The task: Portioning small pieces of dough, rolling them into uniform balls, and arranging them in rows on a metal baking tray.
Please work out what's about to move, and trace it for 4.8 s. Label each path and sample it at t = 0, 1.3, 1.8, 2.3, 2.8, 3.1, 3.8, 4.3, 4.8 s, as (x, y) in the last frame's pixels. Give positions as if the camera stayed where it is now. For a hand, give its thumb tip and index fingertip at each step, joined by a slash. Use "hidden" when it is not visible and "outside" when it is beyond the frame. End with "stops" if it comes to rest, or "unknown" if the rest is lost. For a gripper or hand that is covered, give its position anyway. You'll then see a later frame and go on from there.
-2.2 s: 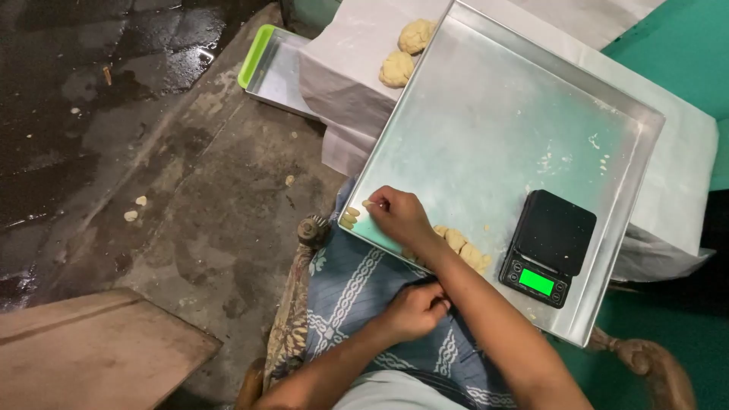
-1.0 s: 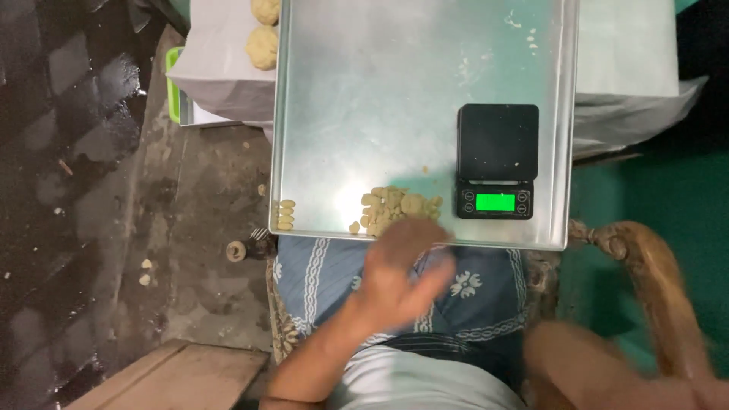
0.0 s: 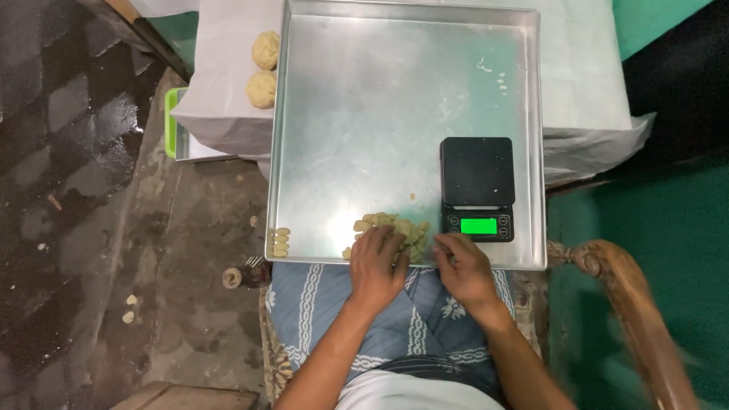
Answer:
small oval dough piece: hidden (419, 261) (425, 277) (426, 280) (431, 274) (431, 264) (424, 270) (422, 259) (485, 186)
left hand: (407, 248)/(405, 239) (416, 266)/(419, 254) (432, 280)/(429, 257) (435, 283)/(431, 254) (435, 281)/(431, 258) (436, 269)/(435, 250) (429, 272)/(427, 262) (415, 263)/(417, 256) (401, 260)/(404, 249)
right hand: (435, 247)/(434, 238) (424, 270)/(426, 257) (436, 288)/(430, 268) (436, 284)/(433, 270) (434, 279)/(438, 266) (437, 271)/(440, 257) (434, 274)/(426, 267) (422, 268)/(419, 258) (485, 188)/(486, 179)

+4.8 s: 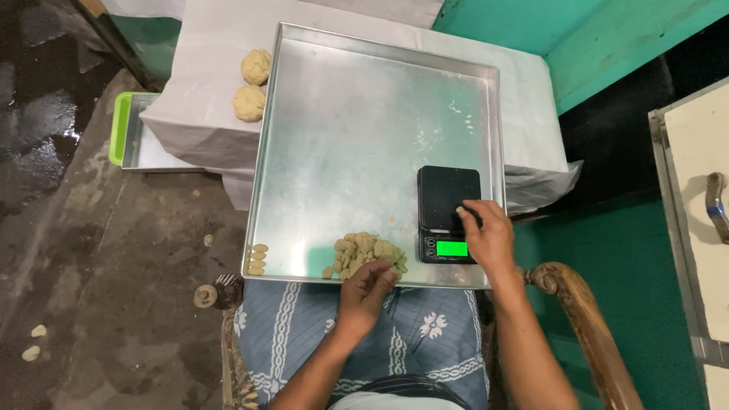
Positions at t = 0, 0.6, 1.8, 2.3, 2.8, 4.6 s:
small oval dough piece: (460, 211) (465, 213) (431, 249) (388, 277) hidden hidden
left hand: (390, 275)/(392, 265) (383, 269)/(387, 263) (390, 275)/(392, 267) (383, 270)/(384, 261) (401, 283)/(398, 244) (366, 260)/(385, 234)
right hand: (463, 211)/(464, 203) (494, 238)/(494, 231) (431, 251)/(431, 243) (390, 289)/(395, 267) (400, 240)/(395, 212) (387, 300)/(384, 250)

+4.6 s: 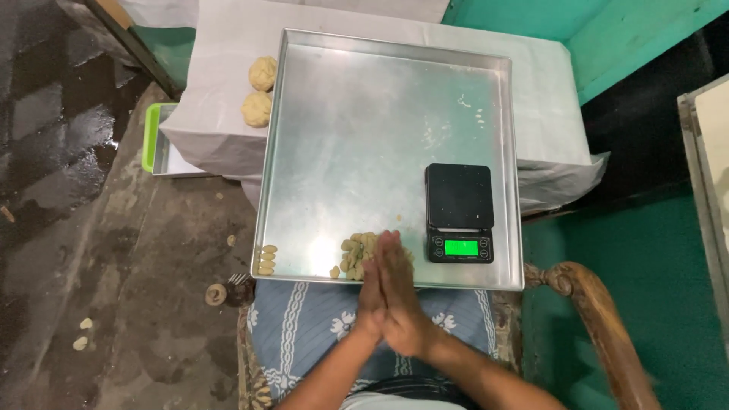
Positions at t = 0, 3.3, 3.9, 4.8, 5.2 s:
left hand: (365, 260)/(386, 234) (407, 297)/(391, 238) (387, 290)/(382, 251) (376, 294)/(377, 254) (381, 300)/(382, 260)
right hand: (381, 300)/(378, 251) (417, 282)/(416, 240) (407, 292)/(408, 247) (400, 307)/(394, 249) (405, 308)/(394, 258)

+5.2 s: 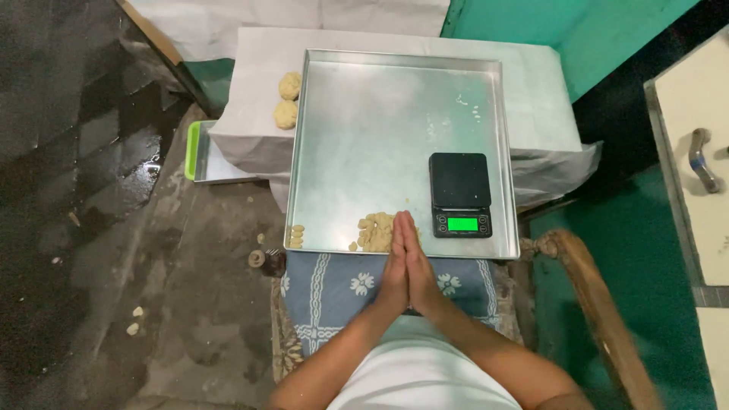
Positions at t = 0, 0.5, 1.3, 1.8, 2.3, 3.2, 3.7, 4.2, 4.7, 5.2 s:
left hand: (391, 247)/(392, 221) (394, 244)/(395, 218) (397, 237)/(402, 210) (394, 235)/(403, 212) (379, 226)/(413, 218) (392, 220)/(422, 209) (382, 217)/(415, 220) (400, 231)/(412, 228) (413, 253)/(406, 233) (412, 250)/(406, 234)
right hand: (409, 248)/(401, 214) (414, 239)/(407, 208) (420, 227)/(418, 195) (418, 227)/(414, 194) (410, 223)/(416, 190) (400, 248)/(404, 206) (392, 255)/(392, 221) (401, 263)/(399, 244) (405, 260)/(405, 245) (404, 258)/(406, 244)

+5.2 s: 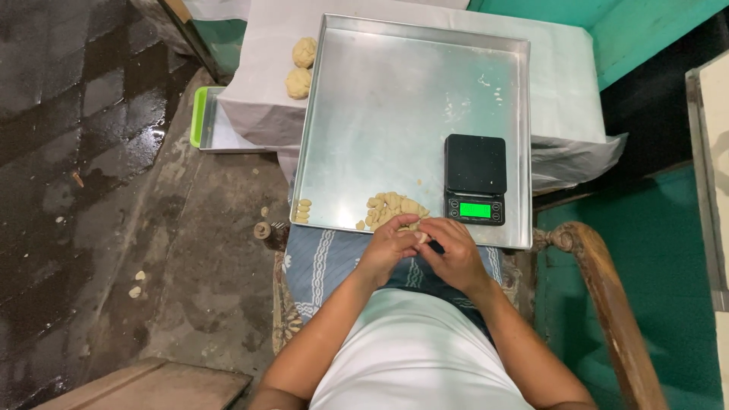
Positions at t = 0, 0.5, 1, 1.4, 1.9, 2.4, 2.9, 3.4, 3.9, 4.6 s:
small oval dough piece: (418, 235) (416, 231) (417, 232) (408, 234) (338, 201) (304, 193) stops
irregular dough lump: hidden hidden hidden hidden hidden hidden hidden hidden (380, 191) (359, 183)
left hand: (423, 235)/(417, 218) (427, 238)/(418, 221) (426, 240)/(419, 224) (414, 236)/(411, 229) (393, 242)/(395, 237) (386, 242)/(387, 241) (392, 243)/(393, 236) (397, 242)/(398, 237) (397, 241)/(399, 237) (390, 207)/(388, 200)
right hand: (415, 242)/(418, 228) (416, 243)/(417, 230) (418, 239)/(418, 230) (408, 241)/(405, 234) (340, 200)/(339, 194) (309, 190)/(305, 194) (373, 183)/(369, 175) (369, 209)/(372, 194) (377, 197)/(378, 188) (401, 200)/(397, 194)

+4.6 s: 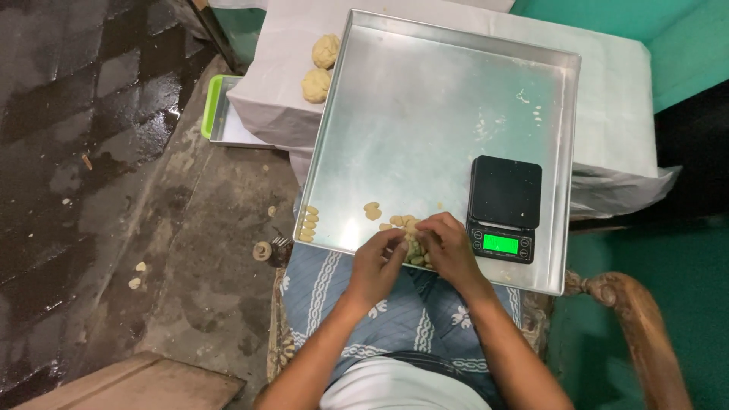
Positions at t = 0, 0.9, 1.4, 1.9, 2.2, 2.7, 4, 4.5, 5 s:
small pale dough piece: hidden (500, 212) (504, 211) (504, 211) (504, 211) (504, 211) (504, 211) (497, 212) (430, 259)
left hand: (406, 244)/(404, 234) (416, 254)/(424, 243) (416, 250)/(415, 236) (393, 227)/(389, 213) (403, 232)/(401, 227) (422, 249)/(407, 219) (424, 248)/(409, 225) (423, 247)/(409, 226) (426, 260)/(435, 257)
right hand: (418, 232)/(414, 226) (499, 219)/(500, 211) (503, 233)/(505, 223) (476, 251)/(474, 246) (477, 251)/(475, 247) (463, 259)/(461, 257) (524, 209)/(528, 205) (495, 221)/(499, 218) (430, 274)/(430, 266)

